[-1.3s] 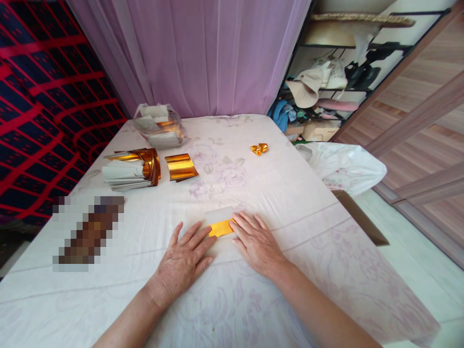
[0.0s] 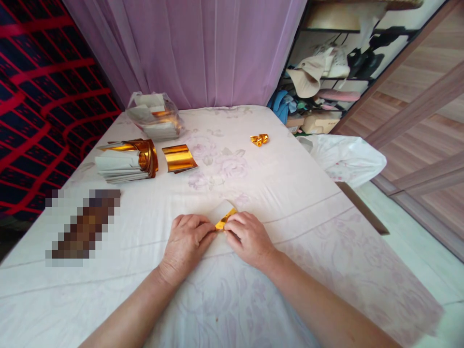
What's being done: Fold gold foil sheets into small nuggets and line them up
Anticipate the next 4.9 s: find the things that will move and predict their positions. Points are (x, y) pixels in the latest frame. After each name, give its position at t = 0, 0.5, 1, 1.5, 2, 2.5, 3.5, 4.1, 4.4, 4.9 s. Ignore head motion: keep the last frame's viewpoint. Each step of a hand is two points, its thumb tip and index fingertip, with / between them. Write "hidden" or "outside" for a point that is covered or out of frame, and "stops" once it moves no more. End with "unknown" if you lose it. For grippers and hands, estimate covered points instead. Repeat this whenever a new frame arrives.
right hand: (227, 230)/(225, 233) (227, 226)/(229, 232) (227, 224)/(229, 230) (229, 224)/(230, 230) (228, 225)/(227, 227) (231, 225)/(226, 228) (237, 227)/(227, 227) (245, 221)/(234, 216) (241, 226)/(230, 222) (234, 225)/(220, 219)

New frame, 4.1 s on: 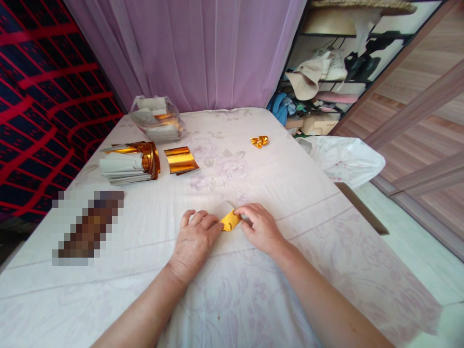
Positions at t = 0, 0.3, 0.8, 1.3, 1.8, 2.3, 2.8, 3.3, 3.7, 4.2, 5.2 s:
gold foil sheet with pale backing: (228, 219) (222, 220) (221, 222) (219, 221) (217, 226) (216, 224) stops
left hand: (217, 229)/(224, 226) (221, 233)/(216, 224) (217, 228)/(212, 223) stops
right hand: (246, 221)/(235, 216) (242, 227)/(232, 223) (235, 225)/(221, 219) (228, 224)/(217, 221) (225, 227)/(220, 226) (226, 226)/(223, 227) (224, 222)/(225, 224) (223, 221)/(226, 224) (225, 220)/(226, 224) (225, 220)/(226, 222) (233, 221)/(222, 223)

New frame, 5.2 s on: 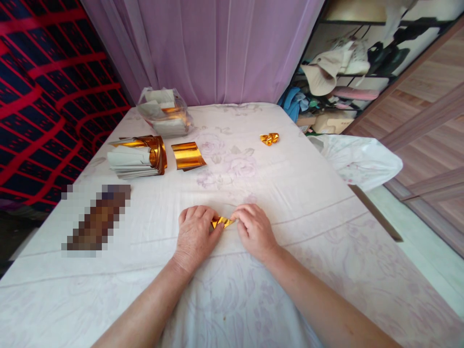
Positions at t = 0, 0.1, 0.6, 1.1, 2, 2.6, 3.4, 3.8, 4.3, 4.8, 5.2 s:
left hand: (221, 222)/(218, 223) (222, 222)/(218, 223) (208, 224)/(216, 216) (219, 226)/(218, 223) (218, 223)/(217, 226) (216, 222)/(213, 220) (216, 222)/(222, 215) (216, 221)/(222, 213) (216, 219)/(221, 212) (219, 237)/(226, 226) (227, 248)/(225, 230)
right hand: (240, 221)/(229, 221) (236, 225)/(225, 226) (229, 230)/(222, 224) (232, 227)/(226, 225) (231, 220)/(232, 225) (231, 217)/(231, 221) (237, 220)/(229, 220) (235, 221)/(226, 217) (245, 231)/(232, 226) (245, 234)/(232, 226) (252, 219)/(243, 218)

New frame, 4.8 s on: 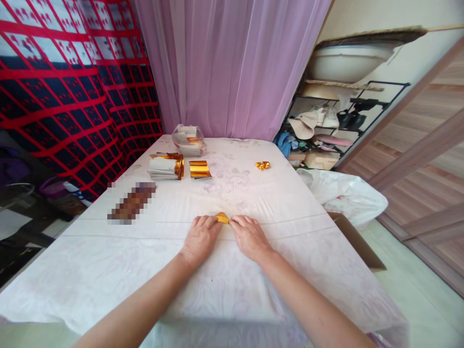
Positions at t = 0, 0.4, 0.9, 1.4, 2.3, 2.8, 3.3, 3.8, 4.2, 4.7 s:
left hand: (215, 228)/(222, 222) (220, 237)/(221, 224) (219, 238)/(221, 225) (220, 237)/(222, 224) (220, 237)/(222, 224) (220, 234)/(220, 222) (218, 220)/(225, 215) (209, 224)/(216, 219) (216, 221)/(216, 220) (217, 222)/(219, 223)
right hand: (235, 229)/(227, 224) (242, 218)/(235, 218) (218, 216)/(220, 216) (227, 219)/(230, 219) (235, 210)/(231, 212) (236, 218)/(232, 216) (238, 220)/(230, 217) (232, 222)/(222, 220) (229, 219)/(222, 221) (227, 225)/(222, 227)

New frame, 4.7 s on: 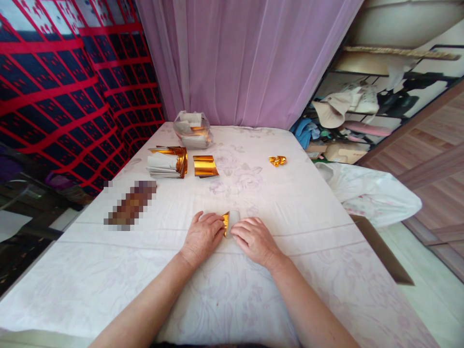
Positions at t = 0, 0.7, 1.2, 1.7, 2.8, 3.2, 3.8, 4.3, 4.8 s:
left hand: (223, 230)/(225, 230) (225, 232)/(225, 229) (226, 232)/(226, 229) (227, 232)/(226, 228) (227, 233)/(226, 229) (226, 233)/(226, 228) (225, 234)/(225, 230) (221, 234)/(228, 221) (221, 223)/(233, 221)
right hand: (235, 234)/(229, 236) (235, 229)/(233, 230) (234, 228)/(234, 230) (234, 227)/(234, 230) (239, 223)/(236, 226) (236, 228)/(235, 225) (240, 226)/(235, 225) (252, 223)/(241, 213) (251, 228)/(237, 217)

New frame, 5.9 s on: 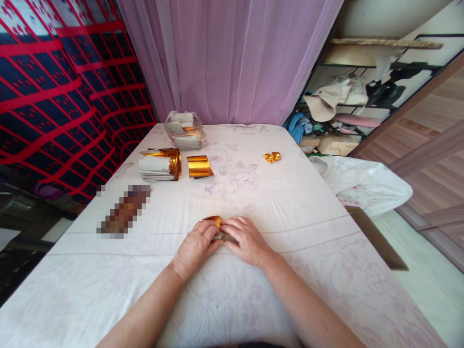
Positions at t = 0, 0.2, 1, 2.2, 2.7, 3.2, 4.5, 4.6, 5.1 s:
left hand: (220, 239)/(221, 233) (213, 241)/(217, 235) (212, 239)/(216, 232) (210, 232)/(211, 230) (209, 234)/(215, 231) (210, 235)/(215, 234) (206, 238)/(215, 234) (206, 239)/(215, 235) (203, 243)/(213, 239)

